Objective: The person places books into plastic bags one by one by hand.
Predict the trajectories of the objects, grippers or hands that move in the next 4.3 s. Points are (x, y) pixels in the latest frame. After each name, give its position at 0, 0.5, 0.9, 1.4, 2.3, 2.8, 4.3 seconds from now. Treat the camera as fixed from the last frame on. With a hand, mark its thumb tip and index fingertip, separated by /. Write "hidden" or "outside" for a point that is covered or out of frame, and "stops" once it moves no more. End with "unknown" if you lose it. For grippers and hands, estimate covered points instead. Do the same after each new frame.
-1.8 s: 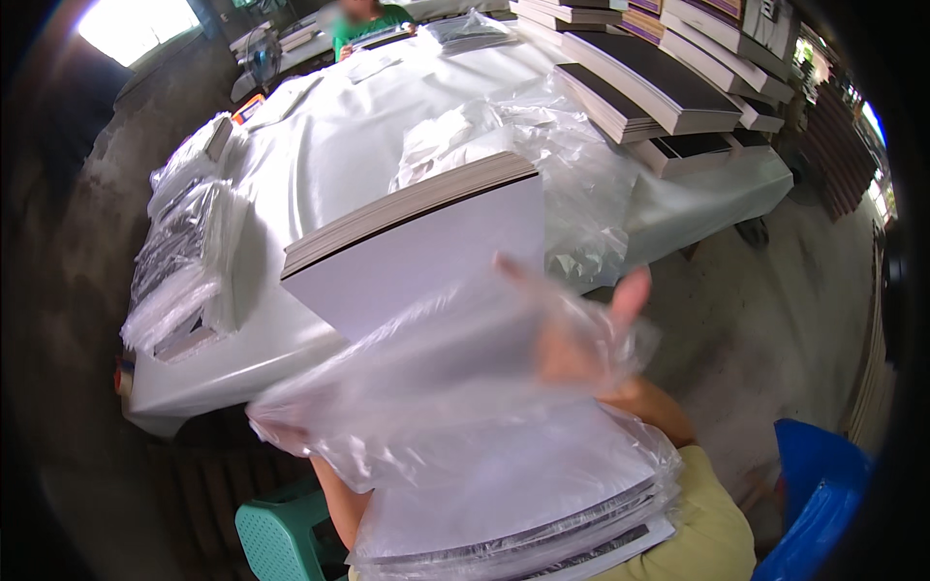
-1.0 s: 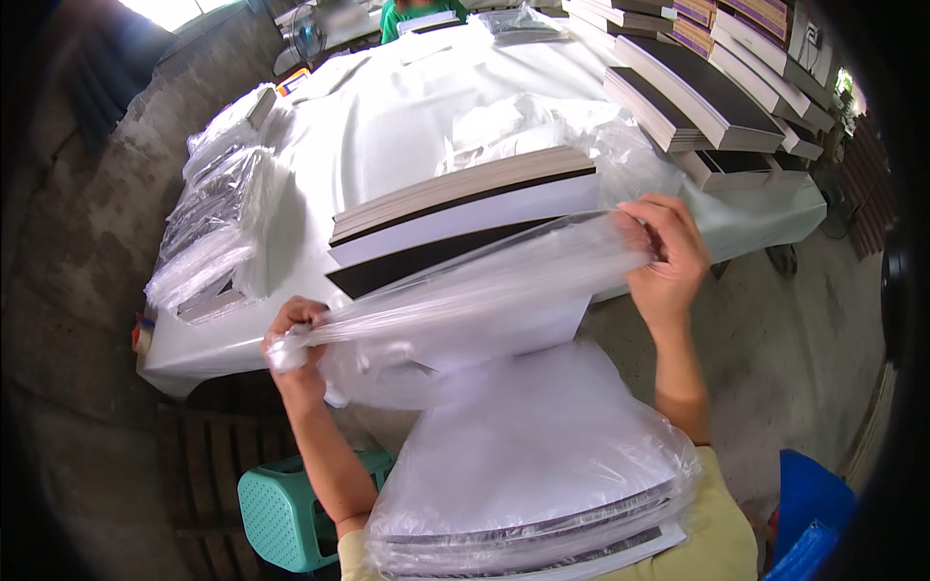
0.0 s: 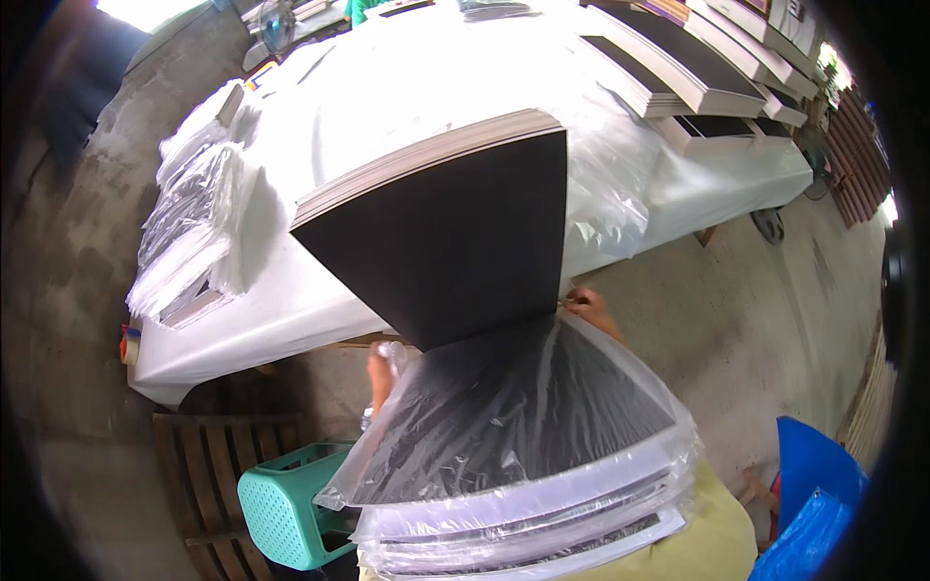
thin black-and-white book: (516, 411) (515, 434) stops
clear plastic bag: (516, 417) (515, 436) stops
clear plastic bag: hidden hidden hidden (447, 230) (482, 273) (492, 287) (431, 334)
bunch of clear plastic bags: (389, 356) (329, 331) (367, 346) (376, 289) (414, 301) (421, 303) (288, 339)
left hand: (381, 349)/(389, 347) (254, 300)/(298, 238) (406, 330)/(395, 320) (424, 270)/(412, 272) (462, 288)/(456, 277) (480, 292)/(469, 278) (235, 327)/(263, 275)
right hand: (565, 303)/(567, 299) (434, 375)/(394, 250) (502, 338)/(475, 320) (500, 236)/(507, 162) (495, 250)/(497, 179) (487, 262)/(495, 253) (602, 308)/(545, 302)

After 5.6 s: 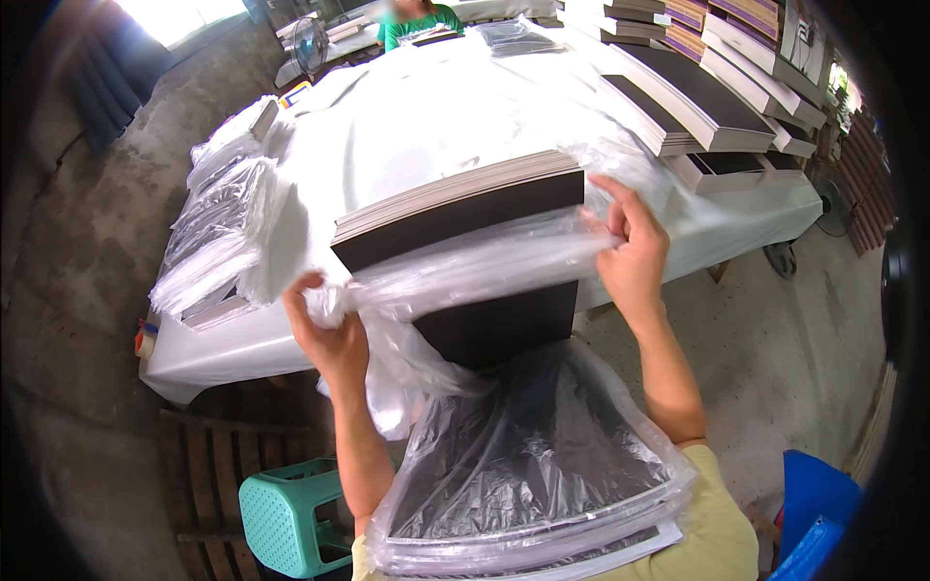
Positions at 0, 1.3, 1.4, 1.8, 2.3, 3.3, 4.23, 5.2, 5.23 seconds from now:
thin black-and-white book: (477, 283) (516, 415) (515, 422) (516, 442) stops
clear plastic bag: (472, 269) (516, 419) (515, 426) (517, 445) stops
clear plastic bag: hidden hidden hidden hidden hidden (469, 329) (496, 347) (449, 348) (450, 342)
bunch of clear plastic bags: (341, 312) (391, 403) (398, 386) (389, 352) (437, 317) (290, 353) (344, 375) (322, 368) (328, 362)
left hand: (350, 308)/(331, 284) (426, 374)/(423, 372) (405, 376)/(402, 374) (320, 312)/(349, 246) (453, 319)/(452, 296) (287, 318)/(281, 303) (340, 380)/(371, 349) (341, 356)/(342, 332) (340, 350)/(340, 326)
right hand: (603, 236)/(593, 180) (572, 343)/(575, 338) (579, 344)/(582, 339) (466, 363)/(455, 303) (460, 315)/(478, 264) (537, 259)/(533, 246) (653, 209)/(630, 239) (640, 359)/(558, 314) (618, 359)/(557, 304)

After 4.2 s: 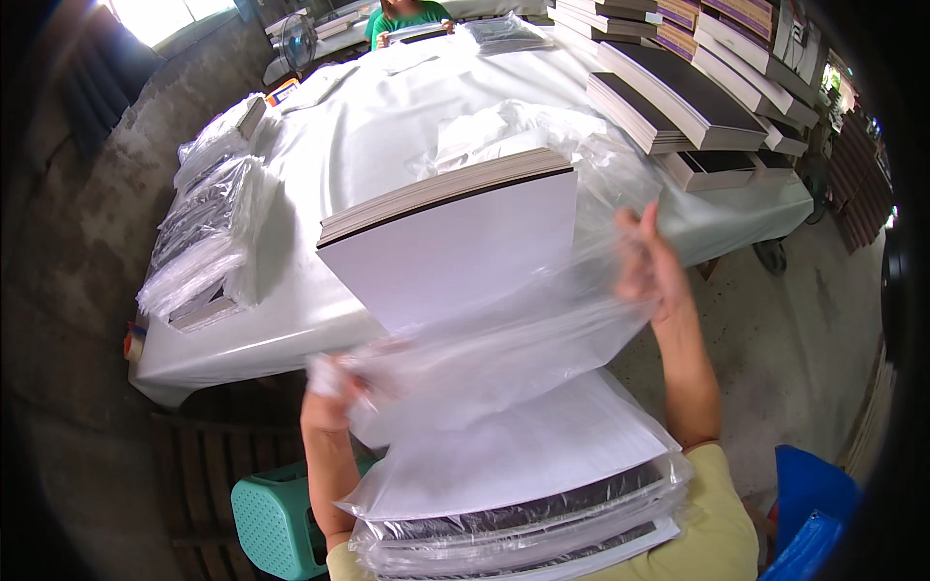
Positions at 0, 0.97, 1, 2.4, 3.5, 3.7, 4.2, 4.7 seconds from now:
thin black-and-white book: (465, 259) (465, 259) (465, 259) (509, 447) stops
clear plastic bag: (487, 349) (437, 351) (437, 345) (513, 447) stops
clear plastic bag: hidden hidden hidden hidden hidden hidden (444, 335) (472, 329)
bunch of clear plastic bags: (331, 378) (309, 370) (315, 364) (402, 375) (353, 377) (375, 354) (372, 331) (406, 329)
left hand: (328, 383)/(359, 350) (328, 359)/(329, 333) (327, 353)/(327, 328) (414, 373)/(415, 364) (280, 343)/(316, 287) (330, 335)/(373, 255) (383, 316)/(398, 313) (461, 323)/(451, 299)
right hand: (646, 208)/(621, 237) (633, 360)/(549, 314) (611, 360)/(548, 304) (574, 334)/(570, 335) (535, 367)/(529, 328) (419, 353)/(413, 312) (477, 263)/(469, 223) (480, 287)/(493, 301)

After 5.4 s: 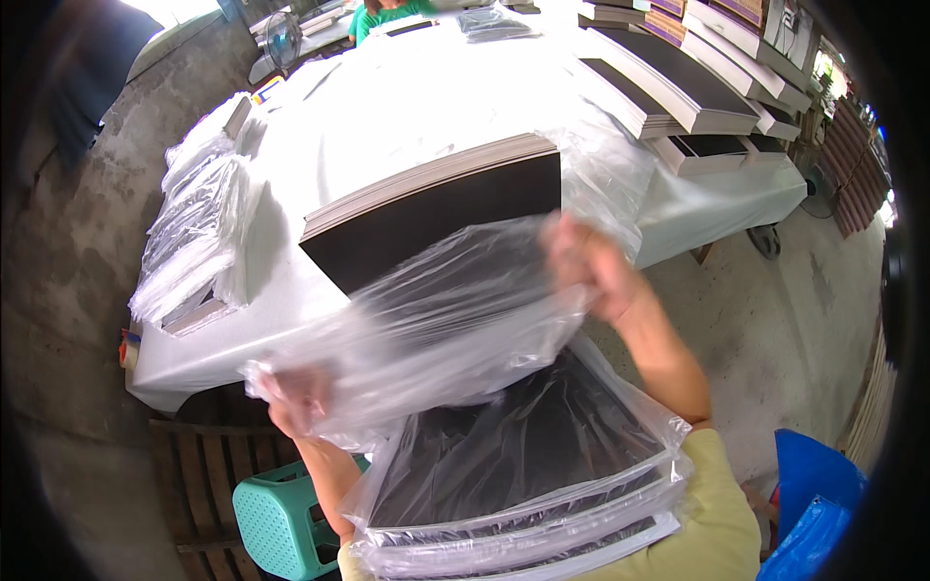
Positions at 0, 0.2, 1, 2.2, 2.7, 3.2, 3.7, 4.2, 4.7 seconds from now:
thin black-and-white book: (450, 240) (450, 240) (450, 240) (490, 389) (509, 421) (504, 441) stops
clear plastic bag: (436, 327) (461, 345) (452, 372) (492, 388) (513, 425) (504, 444) stops
clear plastic bag: hidden hidden hidden hidden hidden hidden hidden (424, 286) (421, 326)
bunch of clear plastic bags: (276, 385) (329, 368) (305, 384) (377, 366) (398, 378) (354, 349) (383, 330) (379, 324) (372, 326)
left hand: (318, 424)/(321, 384) (363, 407)/(370, 364) (340, 412)/(342, 347) (412, 388)/(412, 367) (403, 374)/(402, 371) (298, 346)/(332, 254) (411, 316)/(417, 306) (399, 302)/(402, 288) (385, 305)/(408, 299)
right hand: (561, 229)/(556, 264) (559, 405)/(519, 414) (603, 386)/(551, 328) (611, 327)/(585, 292) (567, 328)/(568, 325) (423, 364)/(423, 326) (421, 309)/(420, 278) (432, 292)/(435, 224) (441, 280)/(438, 216)

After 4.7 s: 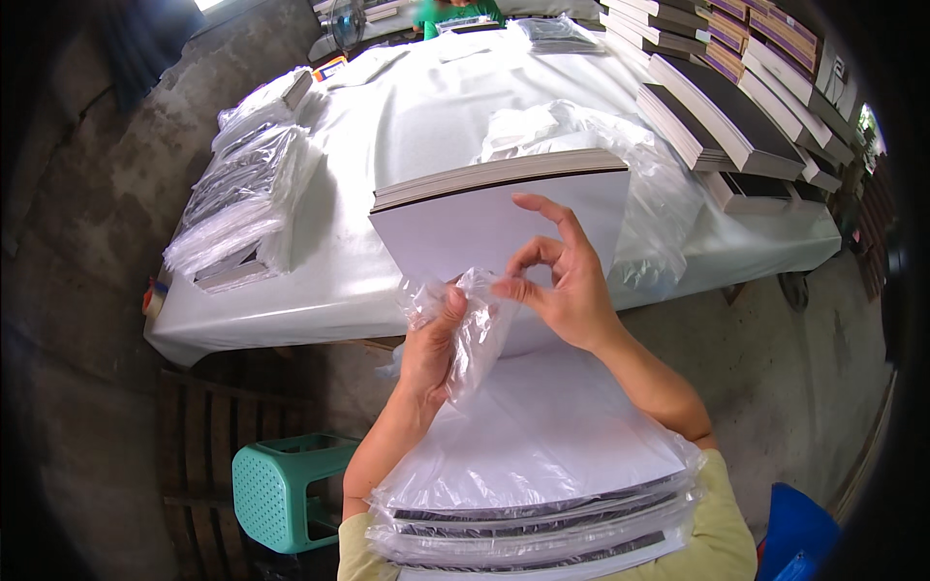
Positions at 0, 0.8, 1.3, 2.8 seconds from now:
clear plastic bag: (482, 312) (495, 311) (519, 299) (617, 330)
bunch of clear plastic bags: (433, 305) (386, 319) (392, 340) (445, 373)
left hand: (451, 287)/(470, 286) (400, 304)/(379, 301) (524, 317)/(497, 259) (468, 430)/(476, 410)
right hand: (510, 271)/(519, 211) (566, 243)/(568, 183) (542, 275)/(553, 277) (736, 245)/(695, 213)

